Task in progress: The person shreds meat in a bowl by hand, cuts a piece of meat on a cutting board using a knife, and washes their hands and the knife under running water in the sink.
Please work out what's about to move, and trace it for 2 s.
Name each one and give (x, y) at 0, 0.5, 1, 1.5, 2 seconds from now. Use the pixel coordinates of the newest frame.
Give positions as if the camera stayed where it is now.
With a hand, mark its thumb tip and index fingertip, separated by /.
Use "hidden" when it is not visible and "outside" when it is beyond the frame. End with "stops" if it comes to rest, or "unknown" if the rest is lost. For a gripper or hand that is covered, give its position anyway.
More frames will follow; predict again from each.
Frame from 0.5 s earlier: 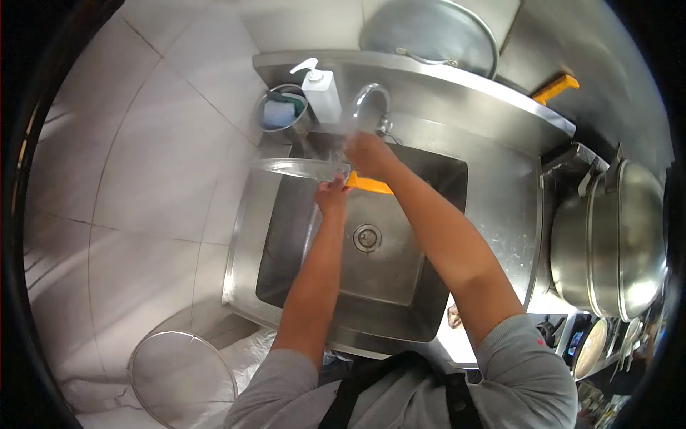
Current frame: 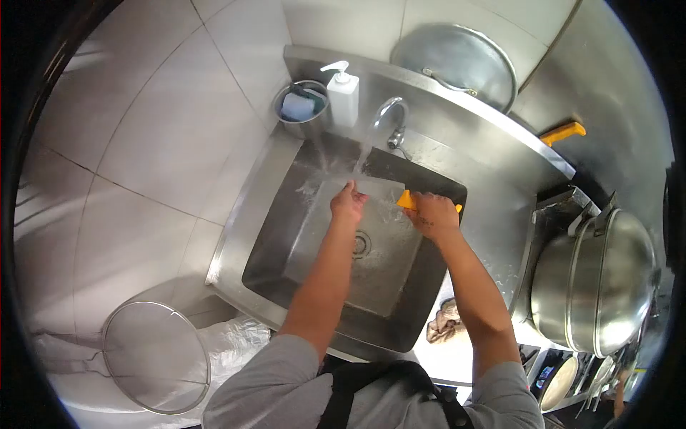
large knife with orange handle: (384, 193) (491, 267) (509, 367) outside outside
chrome faucet handle: (396, 142) (396, 142) (393, 141) (441, 179) hidden
left hand: (351, 177)/(355, 181) (371, 179)/(371, 182) (393, 142)/(388, 134) (438, 220)/(438, 193) (493, 393)/(492, 390)
right hand: (407, 208)/(417, 198) (503, 289)/(515, 280) (504, 394)/(511, 388) outside outside

